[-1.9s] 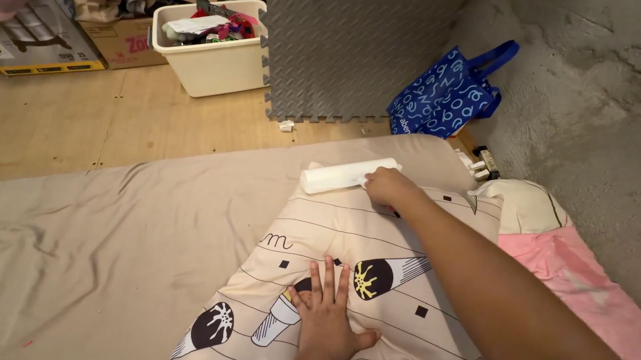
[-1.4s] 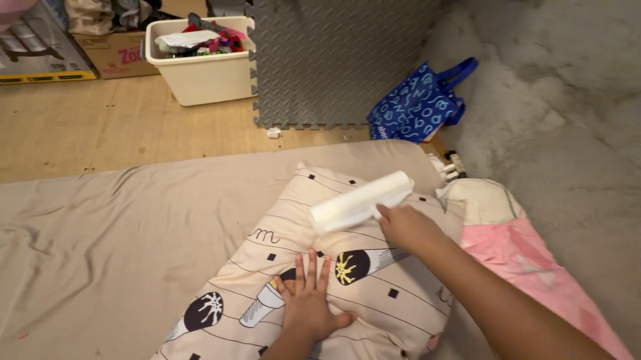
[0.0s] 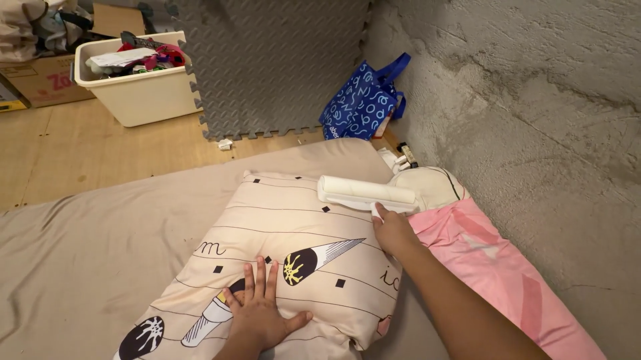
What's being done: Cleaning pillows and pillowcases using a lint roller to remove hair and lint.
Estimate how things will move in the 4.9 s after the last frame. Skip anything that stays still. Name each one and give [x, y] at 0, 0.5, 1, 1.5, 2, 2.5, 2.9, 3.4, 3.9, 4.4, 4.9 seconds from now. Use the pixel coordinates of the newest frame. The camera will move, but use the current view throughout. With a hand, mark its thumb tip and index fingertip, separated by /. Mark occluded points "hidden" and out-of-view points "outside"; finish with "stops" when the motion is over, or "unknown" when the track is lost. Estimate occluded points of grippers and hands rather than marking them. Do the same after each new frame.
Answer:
white lint roller: [369, 195] [378, 245] outside [275, 324] [250, 278] outside outside outside outside outside outside
ice cream print pillow: [272, 308] [272, 308] [272, 308] [272, 308] [272, 308] [272, 308] [286, 312] [285, 312] [288, 307] [278, 307] [280, 313]
left hand: [310, 319]/[271, 262] [292, 333]/[264, 286] outside outside outside outside outside outside outside outside outside
right hand: [375, 219]/[378, 205] [388, 278]/[390, 257] outside [295, 349]/[294, 321] [259, 309]/[265, 290] outside outside outside outside outside outside

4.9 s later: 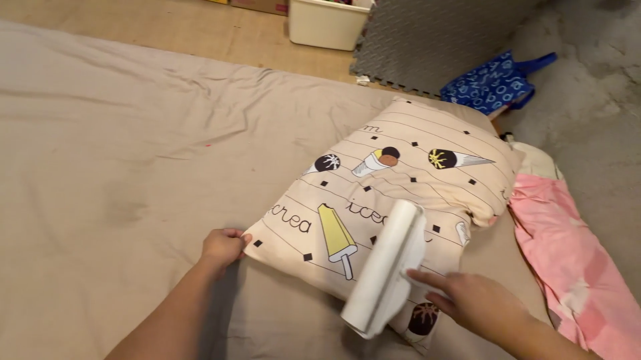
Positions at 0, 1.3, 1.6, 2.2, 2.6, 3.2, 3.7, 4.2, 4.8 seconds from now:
white lint roller: [387, 270] [355, 248] [447, 301] [357, 274] [457, 326] [438, 225] [435, 236] [436, 207] [449, 169]
ice cream print pillow: [394, 195] [399, 193] [395, 192] [388, 183] [383, 197] stops
left hand: [251, 237]/[250, 239] [248, 206]/[254, 217] [242, 206]/[250, 220] [236, 211]/[237, 221] [358, 240]/[353, 198] [383, 245]/[373, 206] [387, 245]/[378, 199] [384, 251]/[368, 204] [376, 250]/[364, 196]
right hand: [428, 298]/[407, 267] [389, 314]/[386, 265] outside/[477, 320] [402, 327]/[394, 290] outside [448, 257]/[446, 246] [460, 267]/[451, 256] [432, 229]/[438, 222] [437, 185]/[448, 179]

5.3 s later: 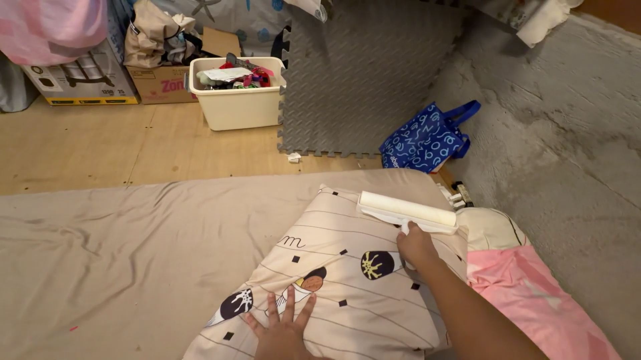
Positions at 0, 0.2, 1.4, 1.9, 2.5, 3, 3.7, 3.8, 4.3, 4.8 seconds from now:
white lint roller: [407, 213] [409, 217] [421, 338] [358, 320] [322, 221] [344, 258] [315, 316] [292, 296] [265, 275] [349, 345]
left hand: outside/[312, 297] [303, 328]/[308, 304] outside outside/[258, 353] outside/[273, 339] outside/[270, 344] outside outside outside outside/[219, 329]
right hand: [400, 235]/[411, 224] [402, 241]/[414, 227] outside/[436, 347] [381, 347]/[381, 322] [326, 242]/[330, 236] [357, 285]/[358, 264] [355, 330]/[343, 307] [320, 307]/[317, 286] [284, 294]/[286, 275] [390, 349]/[383, 328]

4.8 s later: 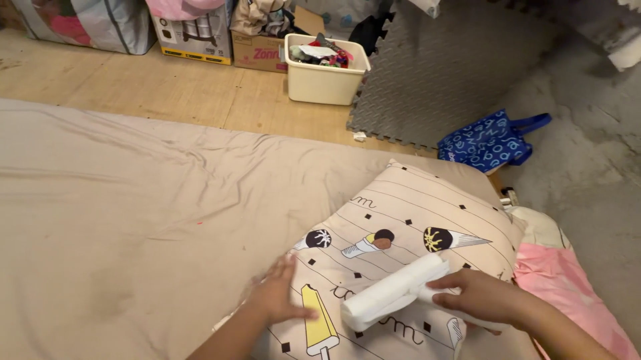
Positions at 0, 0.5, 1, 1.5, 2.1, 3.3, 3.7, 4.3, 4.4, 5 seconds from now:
white lint roller: [397, 292] [435, 230] [417, 183] [412, 183] [424, 237] [493, 229] [470, 276] [427, 339] outside outside
left hand: [312, 328]/[286, 259] [381, 317]/[361, 267] [361, 289]/[363, 269] [354, 289]/[358, 273] [369, 308]/[355, 268] [420, 317]/[403, 249] [403, 325]/[389, 267] outside/[354, 316] outside/[349, 323] outside/[349, 348]
right hand: [435, 299]/[427, 286] [438, 249]/[441, 241] [418, 192]/[421, 188] [413, 193]/[419, 188] [427, 260]/[429, 249] [491, 248]/[491, 243] [469, 300]/[469, 291] outside outside outside

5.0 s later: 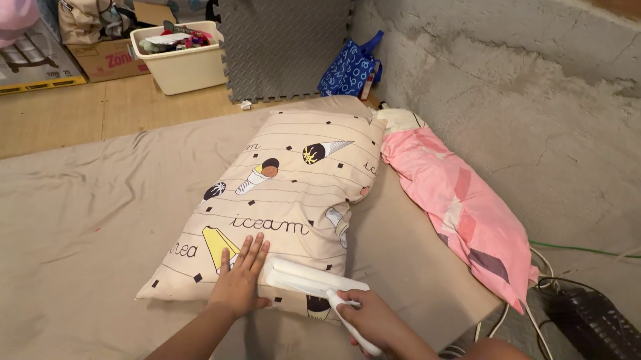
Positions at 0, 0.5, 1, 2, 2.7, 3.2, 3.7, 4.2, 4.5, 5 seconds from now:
white lint roller: [317, 280] [338, 230] [387, 150] [144, 243] [11, 253] [124, 272] [233, 256] [141, 197] [109, 178] [129, 191]
ice cream print pillow: [280, 202] [280, 202] [295, 186] [158, 184] [174, 186] stops
left hand: [269, 309]/[267, 241] [279, 306]/[296, 251] [299, 193]/[290, 168] [4, 260]/[67, 250] outside outside/[10, 286] [116, 251]/[76, 251] [138, 273]/[75, 257] [142, 273]/[80, 254] [142, 275]/[82, 255]
right hand: [338, 307]/[337, 298] [349, 277]/[356, 251] [374, 210]/[391, 188] [191, 258]/[188, 235] [45, 266]/[43, 252] [158, 278]/[152, 264] [273, 255]/[265, 244] [161, 202]/[167, 191] [125, 184]/[133, 175] [152, 197]/[161, 186]

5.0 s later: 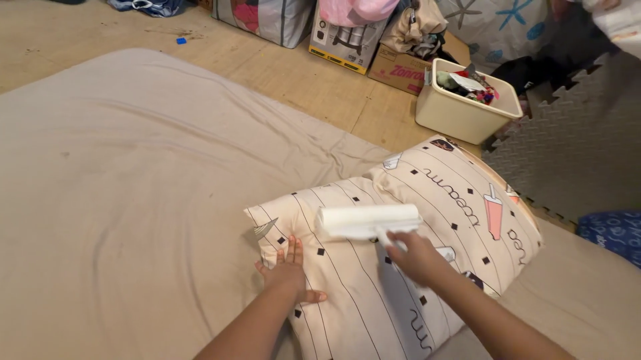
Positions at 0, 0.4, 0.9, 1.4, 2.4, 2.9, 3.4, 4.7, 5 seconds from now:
white lint roller: [369, 222] [393, 300] [358, 199] [352, 184] outside outside outside [431, 281] [435, 212]
ice cream print pillow: [401, 238] [401, 238] [401, 238] [401, 238] [401, 238] [381, 239] [373, 229] [370, 235] [370, 235]
left hand: [324, 305]/[295, 239] [319, 306]/[292, 237] [319, 303]/[291, 240] [318, 300]/[291, 237] [344, 321]/[341, 284] [327, 293]/[336, 278] [331, 286]/[328, 266] [379, 314]/[363, 252] [387, 314]/[364, 248]
right hand: [387, 248]/[392, 237] [430, 343]/[427, 318] [370, 219]/[376, 210] [357, 205]/[363, 196] outside outside outside [430, 314]/[435, 299] [428, 231]/[437, 224]

